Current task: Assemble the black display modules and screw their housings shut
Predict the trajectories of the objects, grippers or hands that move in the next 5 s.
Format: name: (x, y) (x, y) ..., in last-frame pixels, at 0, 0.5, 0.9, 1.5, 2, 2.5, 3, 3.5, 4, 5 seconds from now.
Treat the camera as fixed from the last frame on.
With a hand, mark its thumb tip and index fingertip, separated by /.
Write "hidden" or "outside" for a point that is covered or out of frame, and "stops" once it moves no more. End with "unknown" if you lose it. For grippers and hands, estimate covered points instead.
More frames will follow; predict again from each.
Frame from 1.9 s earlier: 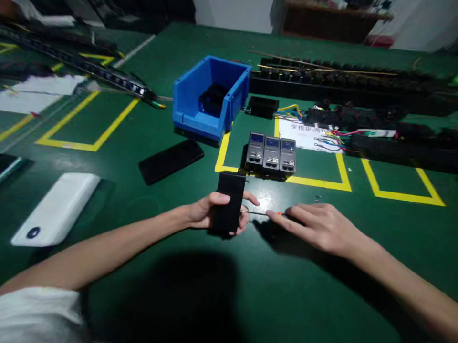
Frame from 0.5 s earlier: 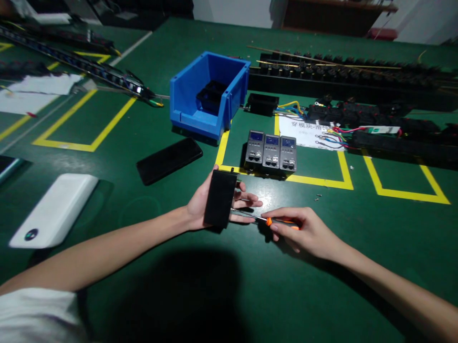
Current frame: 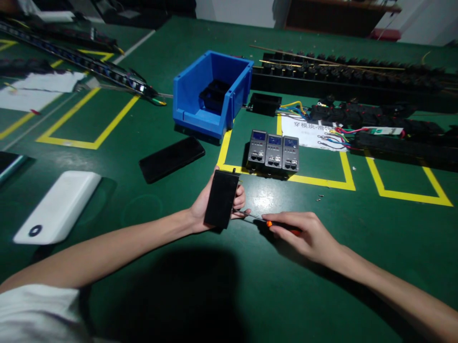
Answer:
black display module: (221, 199) (220, 197) (219, 201) (219, 200) (222, 198) (223, 189) (235, 182) (234, 187) (230, 186) (229, 185)
orange and black screwdriver: (271, 224) (271, 224) (272, 221) (269, 221) (268, 216) (274, 210) (280, 197) (280, 203) stops
left hand: (221, 166)/(237, 194) (225, 168)/(235, 193) (226, 172)/(242, 190) (224, 174)/(238, 191) (224, 172)/(240, 190) (231, 172)/(243, 179) (232, 156)/(254, 175) (234, 159)/(254, 178) (228, 156)/(251, 174) (228, 158)/(249, 174)
right hand: (272, 231)/(261, 220) (274, 230)/(263, 221) (273, 218)/(260, 216) (270, 227)/(256, 215) (279, 228)/(263, 219) (278, 204)/(271, 204) (278, 206)/(272, 199) (279, 209)/(275, 197) (290, 190)/(282, 203) (286, 208)/(278, 199)

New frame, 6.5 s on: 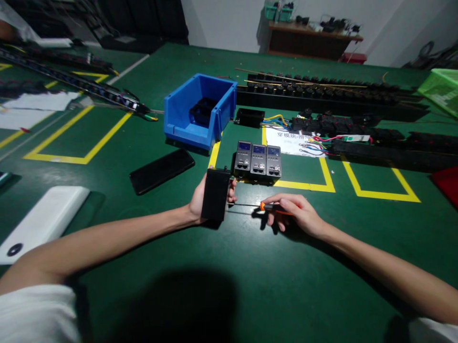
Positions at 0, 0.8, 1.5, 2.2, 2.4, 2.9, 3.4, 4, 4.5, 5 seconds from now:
left hand: (213, 169)/(235, 182) (213, 167)/(235, 184) (213, 166)/(235, 184) (215, 166)/(237, 183) (214, 166)/(236, 182) (214, 166)/(236, 183) (214, 166)/(237, 182) (215, 167)/(237, 181) (218, 168)/(240, 186) (218, 168)/(243, 187)
right hand: (277, 200)/(262, 205) (270, 216)/(262, 206) (269, 216)/(261, 207) (275, 210)/(270, 220) (270, 213)/(266, 216) (271, 215)/(263, 206) (272, 210)/(267, 219) (271, 216)/(263, 206) (269, 214)/(257, 210) (272, 219)/(261, 214)

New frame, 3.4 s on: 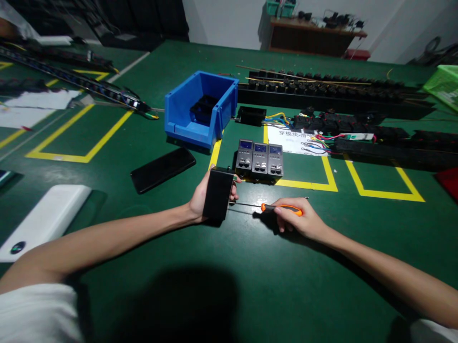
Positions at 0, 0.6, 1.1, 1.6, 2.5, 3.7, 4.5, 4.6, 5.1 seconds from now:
left hand: (215, 165)/(238, 181) (216, 165)/(238, 180) (219, 167)/(241, 186) (218, 167)/(244, 186) (223, 167)/(246, 188) (218, 171)/(244, 184) (216, 170)/(245, 188) (219, 167)/(245, 181) (233, 191)/(233, 176)
right hand: (274, 210)/(269, 218) (273, 216)/(264, 205) (271, 214)/(258, 210) (274, 219)/(262, 213) (275, 219)/(266, 209) (276, 218)/(267, 209) (277, 217)/(271, 209) (282, 208)/(272, 202) (275, 207)/(268, 211)

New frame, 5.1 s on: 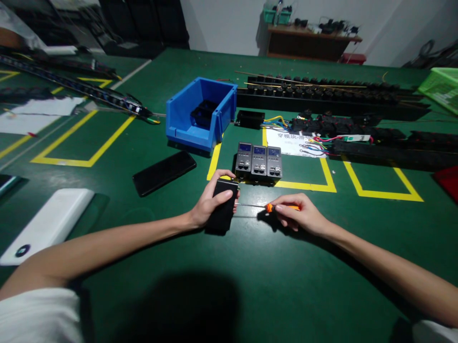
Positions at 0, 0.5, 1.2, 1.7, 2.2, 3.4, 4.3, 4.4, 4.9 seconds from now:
left hand: (232, 192)/(233, 178) (235, 196)/(233, 179) (235, 197)/(233, 180) (236, 200)/(235, 183) (236, 197)/(234, 180) (244, 209)/(240, 183) (243, 210)/(235, 185) stops
right hand: (274, 208)/(268, 212) (276, 219)/(270, 212) (274, 213)/(264, 210) (275, 223)/(267, 220) (291, 198)/(275, 196) (272, 219)/(265, 210) (294, 194)/(279, 200) (288, 199)/(275, 208) (276, 217)/(271, 212)

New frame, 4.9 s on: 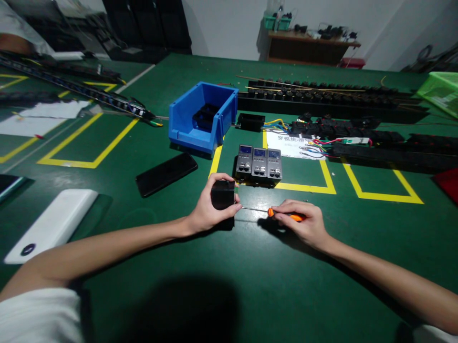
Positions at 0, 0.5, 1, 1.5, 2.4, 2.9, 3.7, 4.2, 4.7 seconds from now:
orange and black screwdriver: (272, 212) (276, 208) (276, 207) (275, 205) (276, 197) (274, 200) (272, 204) (270, 206) (269, 210)
left hand: (241, 209)/(231, 183) (241, 213)/(233, 185) (241, 211)/(232, 184) (240, 208)/(232, 181) (240, 200)/(229, 177) (240, 199)/(229, 176) (239, 208)/(233, 180) stops
right hand: (276, 218)/(271, 213) (294, 196)/(278, 202) (283, 208)/(279, 209) (283, 206)/(276, 202) (285, 199)/(288, 194) (282, 199)/(287, 198) (278, 204)/(283, 202) (275, 210)/(284, 209) (273, 215)/(267, 215)

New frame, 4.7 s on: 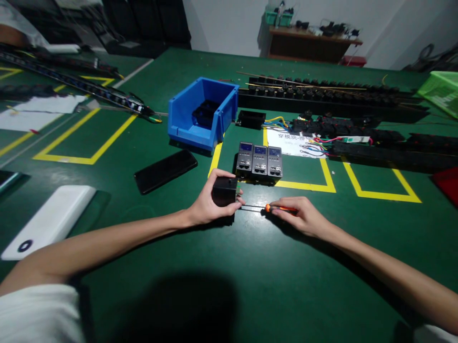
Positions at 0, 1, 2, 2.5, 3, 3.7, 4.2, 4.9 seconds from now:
black display module: (225, 192) (226, 192) (239, 176) (320, 166) (300, 172) (297, 182) (300, 178) (297, 182)
orange and black screwdriver: (269, 208) (270, 210) (258, 228) (257, 235) (258, 234) (257, 233) (261, 232) (261, 232)
left hand: (240, 207)/(233, 180) (240, 208)/(235, 180) (249, 193)/(250, 164) (321, 180)/(327, 156) (310, 176)/(317, 152) (314, 193)/(314, 167) (315, 173)/(314, 167) (316, 167)/(313, 161)
right hand: (273, 213)/(267, 213) (271, 218)/(268, 214) (267, 235)/(262, 229) (267, 243)/(260, 234) (267, 243)/(260, 234) (266, 241)/(260, 233) (295, 218)/(290, 214) (312, 180)/(307, 180)

